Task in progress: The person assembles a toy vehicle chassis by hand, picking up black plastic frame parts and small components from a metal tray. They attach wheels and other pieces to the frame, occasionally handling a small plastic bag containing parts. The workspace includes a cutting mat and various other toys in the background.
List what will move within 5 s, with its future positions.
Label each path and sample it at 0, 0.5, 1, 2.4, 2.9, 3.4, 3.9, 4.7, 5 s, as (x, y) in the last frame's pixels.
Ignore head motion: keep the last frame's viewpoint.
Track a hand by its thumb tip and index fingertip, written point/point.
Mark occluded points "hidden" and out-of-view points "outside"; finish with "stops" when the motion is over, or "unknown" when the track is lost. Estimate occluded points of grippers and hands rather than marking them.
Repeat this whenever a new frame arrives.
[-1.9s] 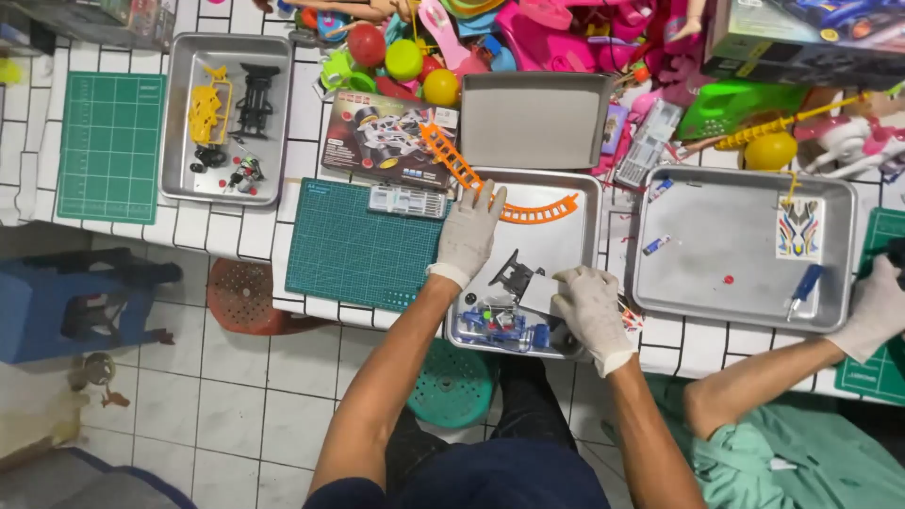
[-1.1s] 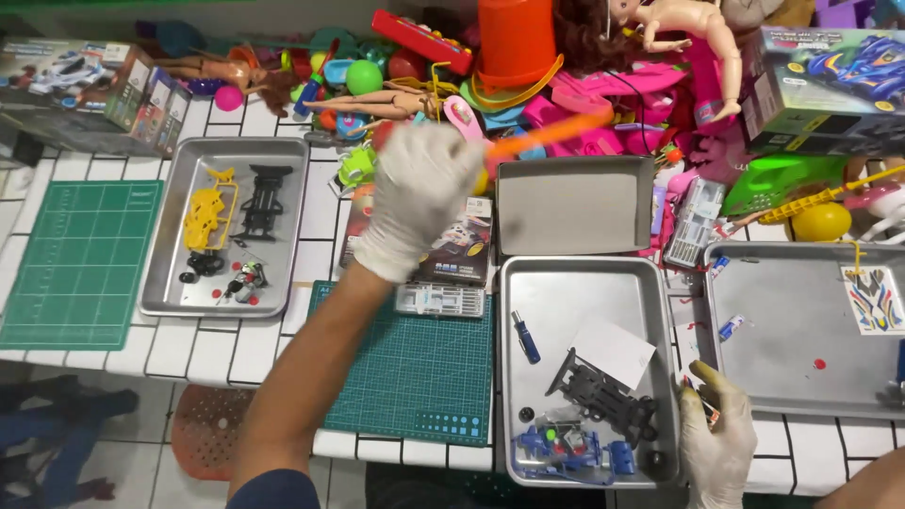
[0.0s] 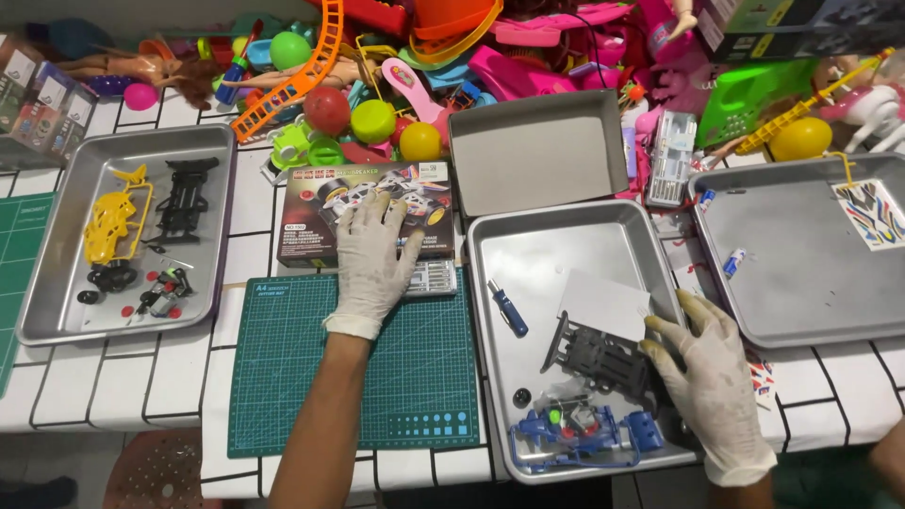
white-backed sticker sheet: (605, 304) (544, 258) (534, 250) (468, 153) stops
black toy car chassis: (600, 358) (600, 358) (600, 358) (600, 358) (504, 274) (499, 258) (480, 240) (455, 214) (452, 216)
left hand: (420, 232)/(404, 202) (508, 256)/(509, 233) (500, 269)/(503, 264) (459, 235)/(450, 224) (466, 230)/(471, 224) (482, 242)/(472, 242) (458, 218)/(461, 216) (446, 211)/(446, 202) (444, 209)/(439, 199)
right hand: (647, 348)/(650, 312) (570, 293)/(555, 246) (554, 282)/(545, 252) (515, 194)/(511, 173) (510, 291)/(507, 255) (502, 230)/(493, 224) (513, 254)/(510, 222) (528, 241)/(517, 222) (534, 295)/(528, 277)

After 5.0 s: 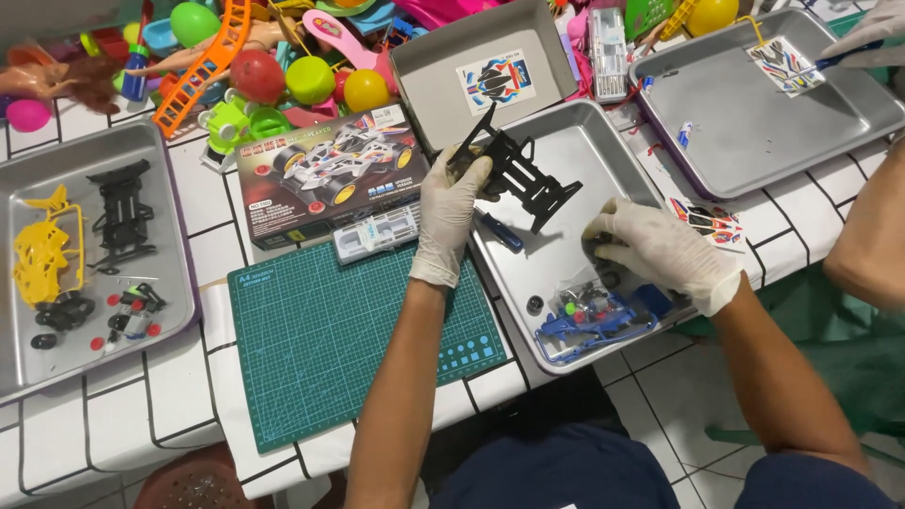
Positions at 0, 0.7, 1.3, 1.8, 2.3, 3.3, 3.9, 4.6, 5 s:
black toy car chassis: (515, 171) (486, 189) (422, 197) (432, 190) (456, 163) (496, 181) (506, 173) (507, 184) (507, 184)
blue car body on sprue: (597, 324) (597, 324) (597, 324) (597, 324) (597, 324) (569, 116) (557, 163) (557, 162) (565, 160)
small clear bag of parts: (581, 303) (581, 303) (573, 295) (584, 290) (547, 157) (581, 113) stops
small black wheel: (600, 240) (578, 203) stops
left hand: (489, 159)/(478, 146) (468, 156)/(459, 141) (385, 154)/(368, 156) (401, 158)/(393, 148) (452, 153)/(416, 131) (480, 169)/(424, 119) (512, 178)/(522, 129) (576, 217)/(581, 155) (567, 215)/(564, 139)
right hand: (597, 256)/(588, 235) (575, 167)/(554, 148) (582, 308)/(552, 285) (570, 279)/(549, 278) (556, 154)/(544, 128) (587, 94)/(588, 78) (568, 134)/(567, 124) (564, 135)/(558, 99) (567, 133)/(559, 100)

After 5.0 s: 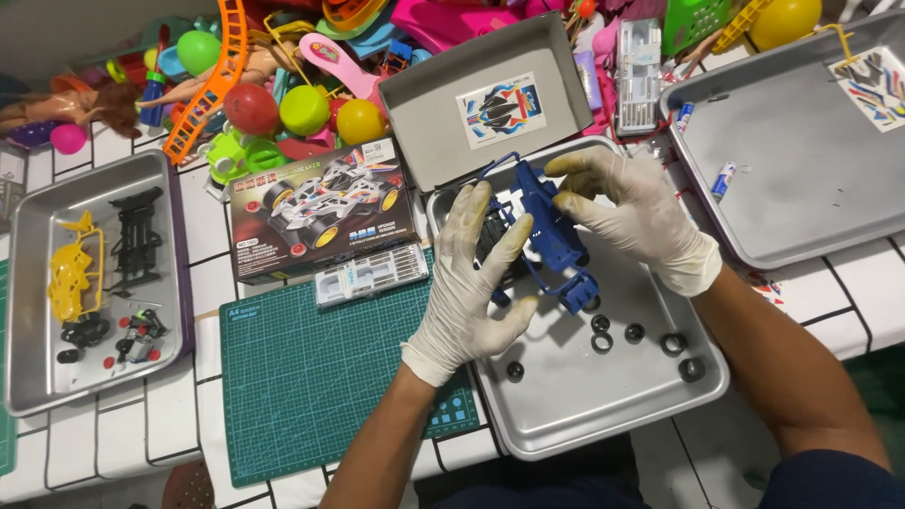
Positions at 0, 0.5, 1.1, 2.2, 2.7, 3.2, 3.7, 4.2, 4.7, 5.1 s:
blue car body on sprue: (549, 230) (508, 206) (508, 215) (507, 119) (490, 122) stops
small clear bag of parts: (530, 222) (530, 222) (530, 222) (555, 233) (542, 216) (550, 193) (545, 210) (544, 220) (557, 220) (554, 211)
left hand: (542, 297)/(534, 222) (487, 247)/(488, 228) (504, 252)/(498, 232) (493, 148)/(483, 134) (470, 204)/(454, 182) (466, 208)/(458, 185) (460, 208)/(457, 186) (448, 205)/(455, 185) (479, 218)/(475, 196) (475, 212)/(473, 198)
right hand: (555, 198)/(547, 162) (557, 202)/(523, 193) (536, 239)/(529, 163) (571, 198)/(561, 181) (561, 214)/(549, 185) (576, 185)/(572, 172) (576, 202)/(573, 186) (563, 220)/(558, 199) (570, 235)/(565, 220) (579, 203)/(576, 191)

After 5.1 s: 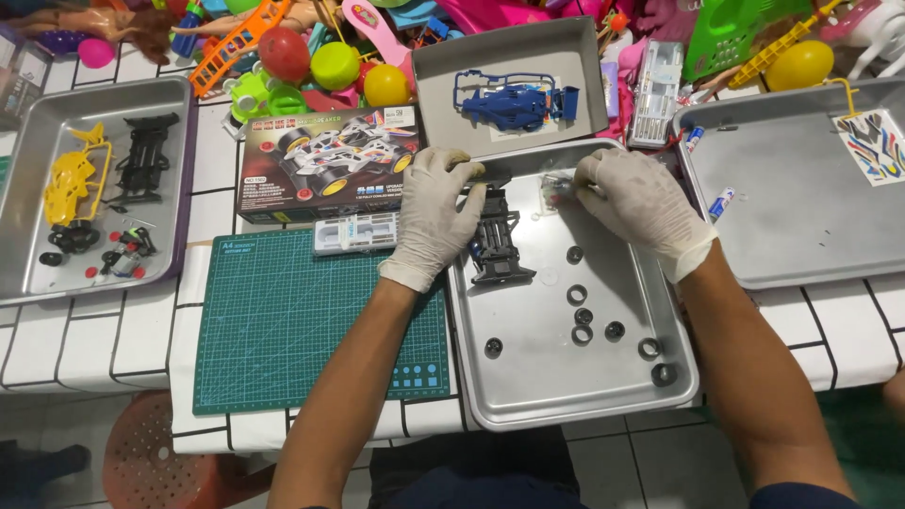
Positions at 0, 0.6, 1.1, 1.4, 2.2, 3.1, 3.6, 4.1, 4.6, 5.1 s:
small clear bag of parts: (560, 189) (535, 205) (528, 210) (532, 216) (548, 243) (552, 250) (550, 248) (546, 245) (549, 240) (545, 234)
left hand: (483, 188)/(483, 174) (515, 216)/(513, 207) (509, 204)/(519, 181) (515, 221)/(522, 203) (539, 239)/(542, 243) (543, 243)/(548, 239) (543, 239)/(549, 250) (537, 236)/(540, 244) (537, 233)/(543, 228) (532, 227)/(541, 218)
right hand: (583, 199)/(582, 188) (559, 185)/(540, 184) (542, 220)/(538, 189) (538, 223)/(531, 191) (543, 253)/(542, 237) (555, 249)/(550, 241) (550, 258)/(546, 248) (550, 253)/(544, 246) (554, 249)/(552, 241) (550, 240)/(552, 232)

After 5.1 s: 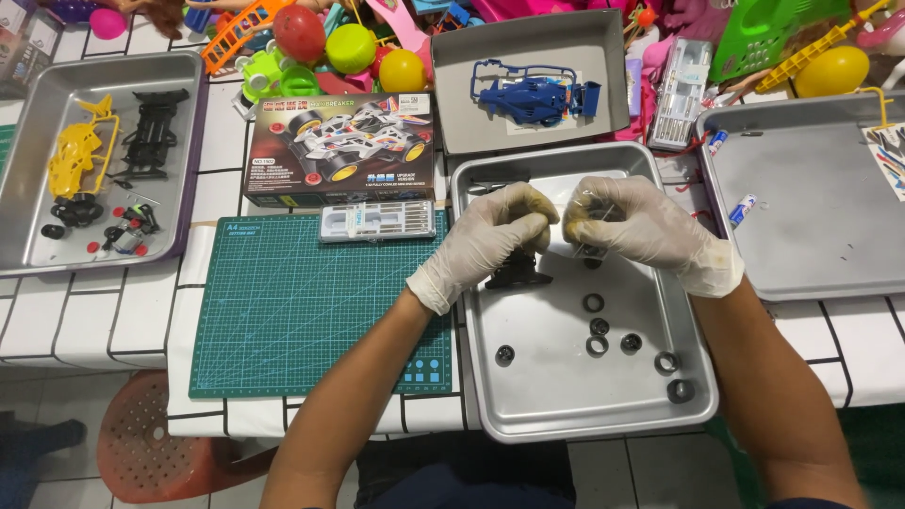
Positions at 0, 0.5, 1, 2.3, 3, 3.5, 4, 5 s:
small clear bag of parts: (560, 230) (540, 213) (541, 217) (548, 226) (551, 227) (553, 236) (550, 224) (549, 229)
right hand: (565, 237)/(568, 229) (569, 205)/(577, 143) (561, 209)/(557, 203) (556, 228)/(556, 211) (563, 217)/(564, 214) (565, 233)/(565, 227) (561, 222)/(563, 215) (556, 221)/(554, 225)

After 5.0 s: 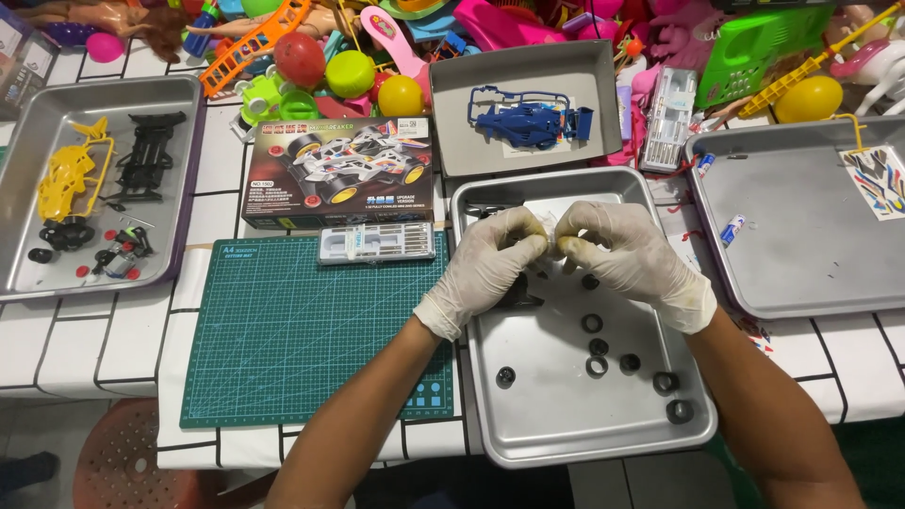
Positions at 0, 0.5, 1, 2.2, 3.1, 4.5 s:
right hand: (557, 243)/(555, 248) (562, 234)/(554, 235) (552, 233)/(554, 231) (551, 238)/(553, 237) (560, 242)/(559, 239) (552, 228)/(550, 221)

